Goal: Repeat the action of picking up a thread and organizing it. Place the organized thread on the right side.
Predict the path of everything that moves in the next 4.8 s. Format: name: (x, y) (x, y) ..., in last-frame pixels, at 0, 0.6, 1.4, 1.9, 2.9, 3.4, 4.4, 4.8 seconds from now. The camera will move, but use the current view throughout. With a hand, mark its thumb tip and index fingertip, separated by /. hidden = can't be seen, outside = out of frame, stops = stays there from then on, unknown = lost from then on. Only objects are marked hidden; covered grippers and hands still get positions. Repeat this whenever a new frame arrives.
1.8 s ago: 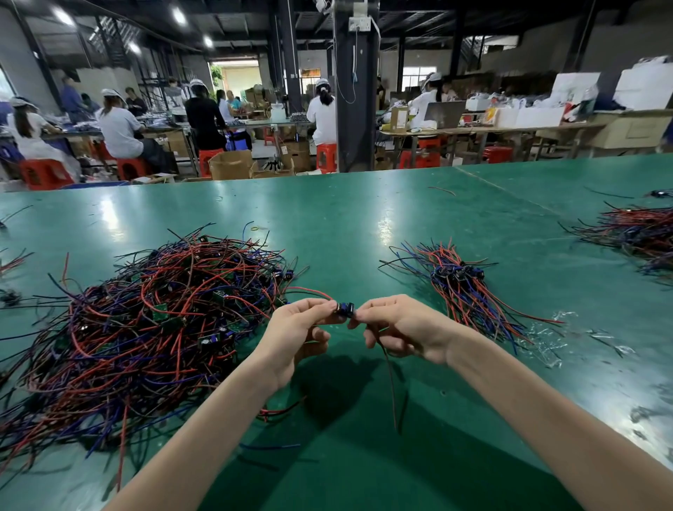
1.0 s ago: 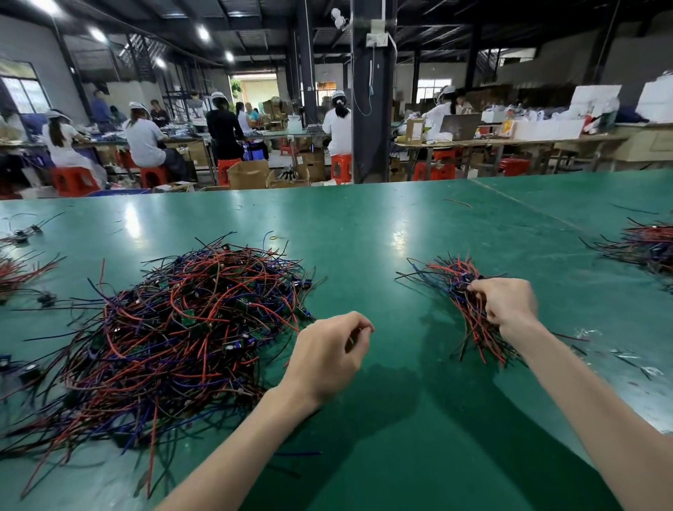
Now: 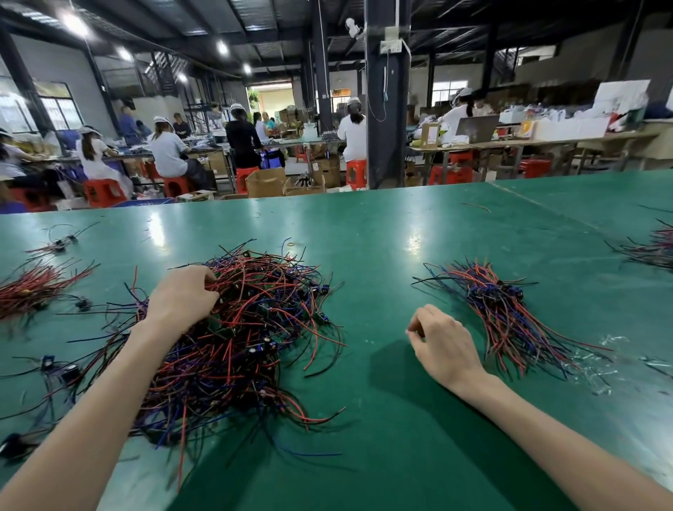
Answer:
small circuit module with colored wires: hidden (210, 284) (184, 264) (194, 170) (392, 336) (405, 335) (403, 356) (396, 354)
left hand: (212, 293)/(213, 277) (213, 274)/(211, 275) (186, 251)/(180, 242) (178, 151)/(181, 134) (390, 318)/(391, 320) (401, 344)/(401, 334) (397, 362)/(415, 344) (389, 360)/(409, 343)
right hand: (409, 329)/(414, 332) (435, 338)/(403, 316) (431, 338)/(403, 322) (428, 333)/(403, 320) (392, 326)/(396, 329) (404, 319)/(408, 321) (447, 299)/(438, 300) (457, 292)/(445, 303)

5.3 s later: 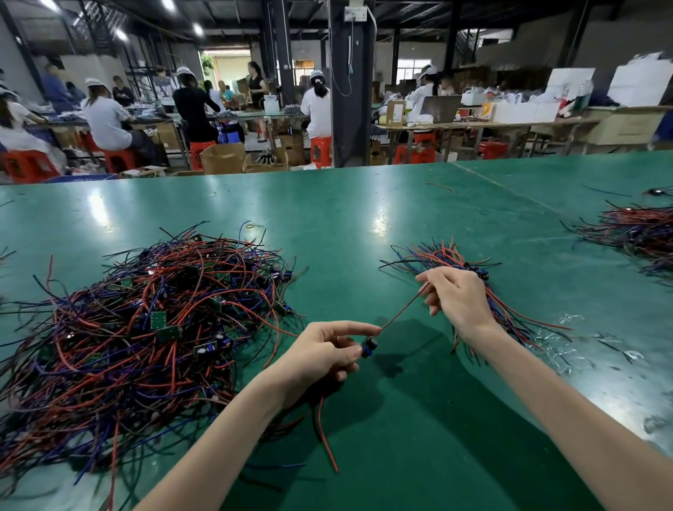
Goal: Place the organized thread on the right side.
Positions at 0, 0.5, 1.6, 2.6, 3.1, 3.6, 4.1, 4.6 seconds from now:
small circuit module with colored wires: (368, 346) (362, 328) (383, 295) (410, 288) (419, 281) (414, 281) (413, 273) (455, 275)
left hand: (361, 353)/(382, 334) (358, 338)/(369, 319) (376, 349)/(386, 355) (389, 363)/(406, 351) (400, 360)/(414, 367) (412, 370)/(427, 384) (404, 370)/(422, 383) (405, 380)/(428, 387)
right hand: (431, 275)/(417, 284) (382, 286)/(373, 314) (376, 313)/(376, 282) (395, 303)/(402, 276) (404, 291)/(415, 269) (400, 292)/(407, 270) (403, 284)/(401, 265) (453, 276)/(457, 275)

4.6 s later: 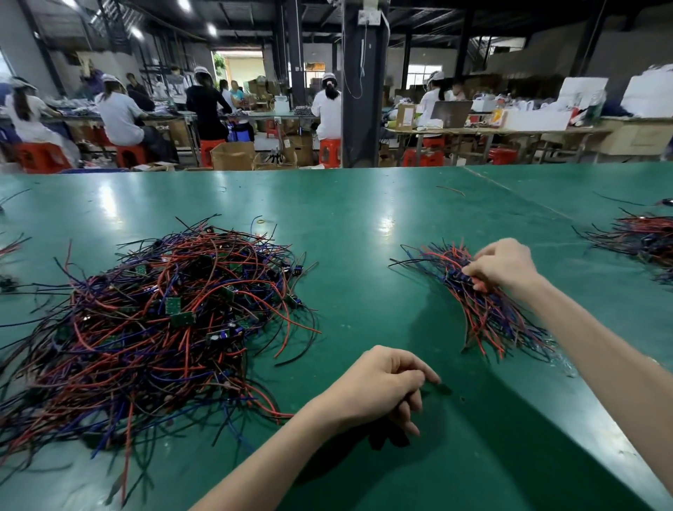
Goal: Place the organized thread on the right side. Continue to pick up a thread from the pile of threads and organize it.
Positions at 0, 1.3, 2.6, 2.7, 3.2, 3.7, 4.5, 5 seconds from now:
small circuit module with colored wires: hidden hidden (313, 248) (329, 274) (348, 317) (355, 330) (360, 342) (359, 342)
left hand: (415, 375)/(439, 384) (182, 307)/(154, 309) (324, 258)/(324, 233) (341, 284)/(339, 260) (347, 317)/(355, 299) (348, 318)/(369, 324) (356, 329)/(377, 336) (364, 323)/(376, 337)
right hand: (464, 276)/(469, 275) (400, 312)/(387, 314) (379, 300)/(376, 304) (370, 302)/(370, 309) (398, 287)/(375, 290) (365, 315)/(361, 316) (365, 310)/(372, 319) (359, 312)/(374, 321)

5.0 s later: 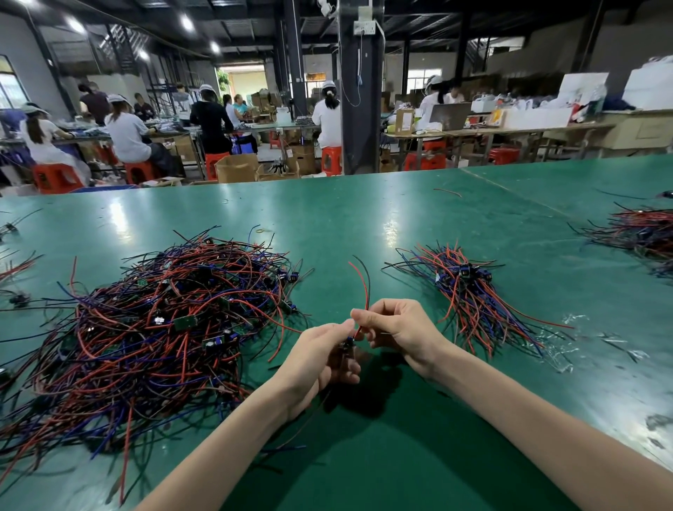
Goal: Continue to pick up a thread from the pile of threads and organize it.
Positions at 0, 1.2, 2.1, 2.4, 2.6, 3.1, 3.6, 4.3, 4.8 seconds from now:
small circuit module with colored wires: (348, 345) (352, 349) (352, 348) (352, 349) (352, 350) (362, 357) (365, 354) (340, 322) (333, 318)
left hand: (353, 326)/(365, 339) (357, 344)/(358, 348) (358, 345)/(358, 347) (357, 346)/(357, 348) (357, 347)/(356, 350) (367, 353)/(364, 356) (373, 353)/(370, 356) (347, 324)/(350, 312) (335, 314)/(335, 309)
right hand: (349, 315)/(363, 324) (407, 269)/(403, 274) (416, 286)/(421, 281) (416, 281)/(419, 271) (417, 282)/(417, 272) (414, 291)/(408, 284) (422, 274)/(412, 272) (374, 289)/(383, 292) (333, 335)/(334, 339)

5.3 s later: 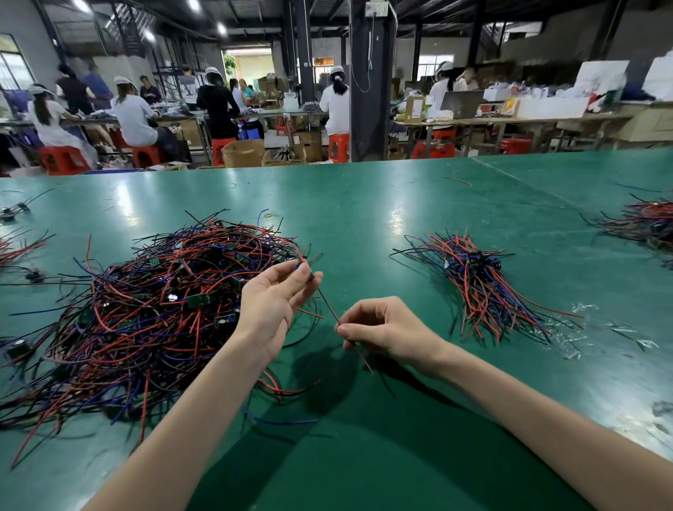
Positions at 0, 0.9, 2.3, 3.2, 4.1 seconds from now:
small circuit module with colored wires: (307, 270) (297, 265) (348, 292) (472, 257) (478, 258)
left hand: (306, 269)/(305, 264) (294, 267)/(290, 261) (350, 298)/(351, 288) (345, 312)/(358, 305) (344, 313)/(357, 307)
right hand: (337, 330)/(338, 332) (339, 357)/(314, 319) (351, 303)/(352, 311) (473, 260)/(473, 265) (484, 262)/(481, 264)

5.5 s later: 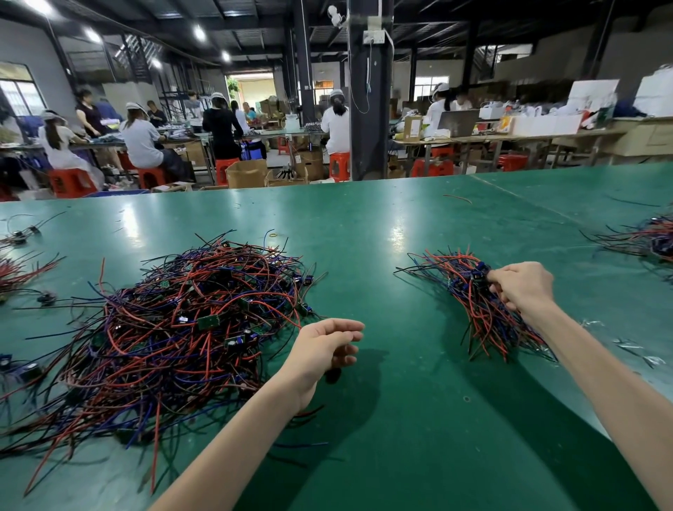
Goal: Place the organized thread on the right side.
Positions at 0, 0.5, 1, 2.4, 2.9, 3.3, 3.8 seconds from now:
small circuit module with colored wires: hidden hidden hidden (362, 328) (371, 332) (377, 343) (365, 349)
left hand: (353, 338)/(364, 330) (252, 255)/(260, 243) (222, 307)/(218, 304) (360, 315)/(372, 318) (373, 334)/(378, 326) (378, 343)/(390, 336) (379, 343)/(385, 345)
right hand: (490, 278)/(489, 287) (495, 268)/(486, 255) (494, 270)/(482, 261) (369, 312)/(367, 320) (374, 309)/(381, 313) (409, 281)/(418, 288) (421, 278)/(421, 287)

